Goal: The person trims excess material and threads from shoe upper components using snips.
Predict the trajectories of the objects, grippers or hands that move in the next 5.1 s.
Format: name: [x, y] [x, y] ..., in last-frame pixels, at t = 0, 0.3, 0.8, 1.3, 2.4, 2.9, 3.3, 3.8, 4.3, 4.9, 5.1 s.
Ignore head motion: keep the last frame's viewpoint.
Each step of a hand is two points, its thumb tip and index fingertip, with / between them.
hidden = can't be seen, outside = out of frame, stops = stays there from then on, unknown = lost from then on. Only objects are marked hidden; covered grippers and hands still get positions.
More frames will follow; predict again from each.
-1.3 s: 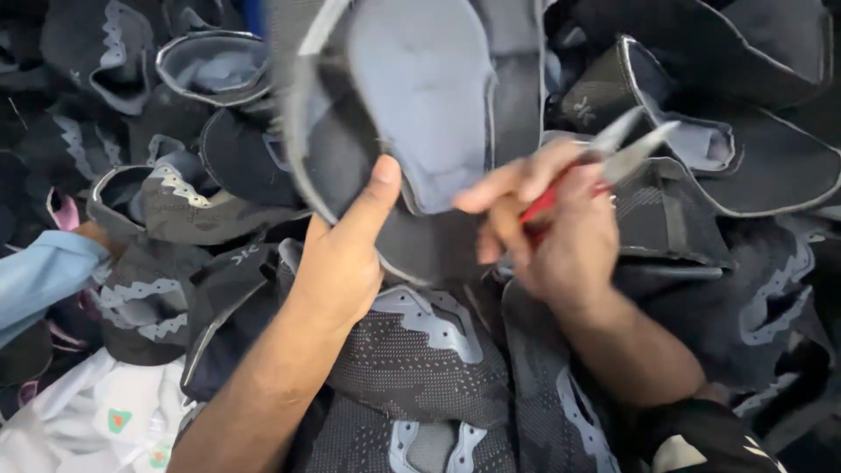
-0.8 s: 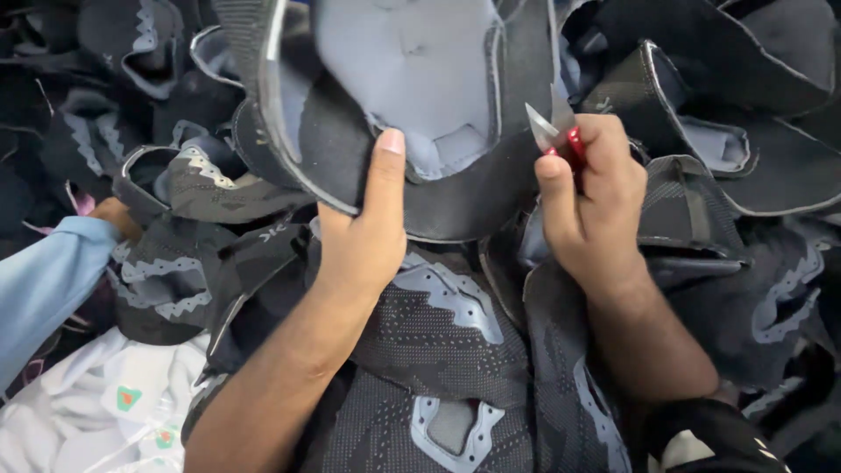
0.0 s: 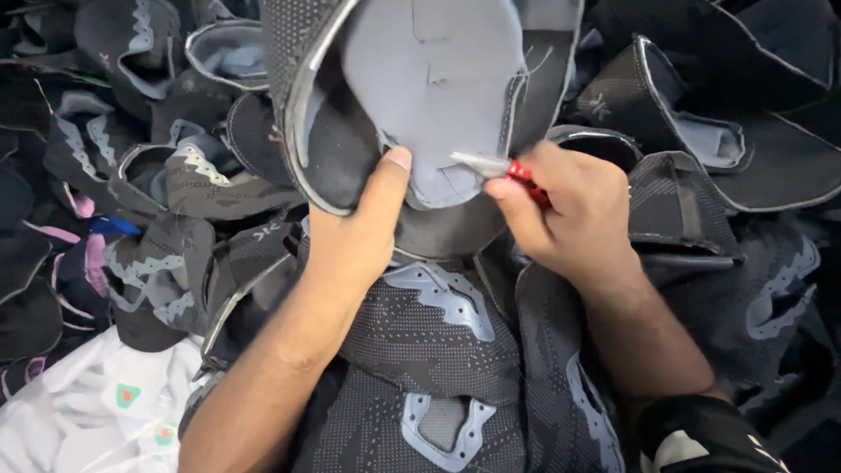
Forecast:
red-handled thread snips: [510, 171] [512, 167] [573, 164] [647, 160] [513, 188] [506, 184] [501, 182] [518, 170] [521, 174] [507, 174] [508, 177]
black knit shoe upper with gray tongue: [423, 92] [384, 81] [420, 88] [501, 112] [445, 105] [505, 126] [412, 111] [464, 120] [462, 113] [447, 119] [472, 113]
left hand: [397, 156]/[381, 113] [380, 153]/[370, 122] [401, 160]/[404, 119] [450, 195]/[446, 137] [409, 184]/[404, 158] [445, 218]/[448, 209] [356, 129]/[365, 97] [418, 163]/[427, 141] [418, 178]/[420, 160] [388, 149]/[391, 117] [420, 174]/[425, 155]
right hand: [492, 185]/[525, 179] [494, 185]/[525, 181] [550, 170]/[534, 183] [584, 158]/[618, 115] [494, 204]/[526, 184] [534, 199]/[528, 173] [506, 194]/[517, 195] [512, 186]/[528, 193] [491, 193]/[529, 170] [492, 193]/[523, 185] [499, 194]/[522, 191]

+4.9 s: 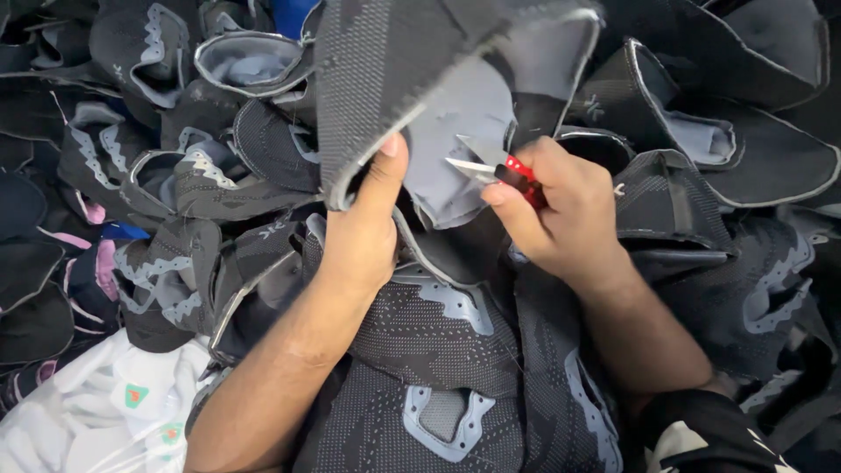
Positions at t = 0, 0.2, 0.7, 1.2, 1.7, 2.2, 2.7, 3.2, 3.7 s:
red-handled thread snips: [505, 171] [505, 173] [754, 165] [788, 146] hidden hidden hidden [512, 238] [660, 430]
black knit shoe upper with gray tongue: [447, 118] [471, 113] [429, 135] [319, 51] hidden hidden hidden hidden hidden
black knit shoe upper with gray tongue: hidden hidden hidden hidden hidden hidden outside [366, 116] [361, 92]
black knit shoe upper with gray eyelets: hidden hidden hidden hidden hidden hidden outside [617, 164] [571, 169]
left hand: [390, 147]/[393, 117] [421, 172]/[426, 154] [359, 141]/[398, 99] [251, 128]/[294, 85] [333, 109]/[331, 84] [366, 121]/[367, 103] [386, 121]/[390, 107] [430, 168]/[435, 141] [350, 107]/[381, 108]
right hand: [490, 189]/[519, 181] [497, 190]/[519, 187] [807, 199]/[696, 172] [838, 181]/[736, 160] [804, 171]/[721, 184] outside [784, 42]/[815, 32] [469, 210]/[463, 182] [572, 260]/[555, 259]

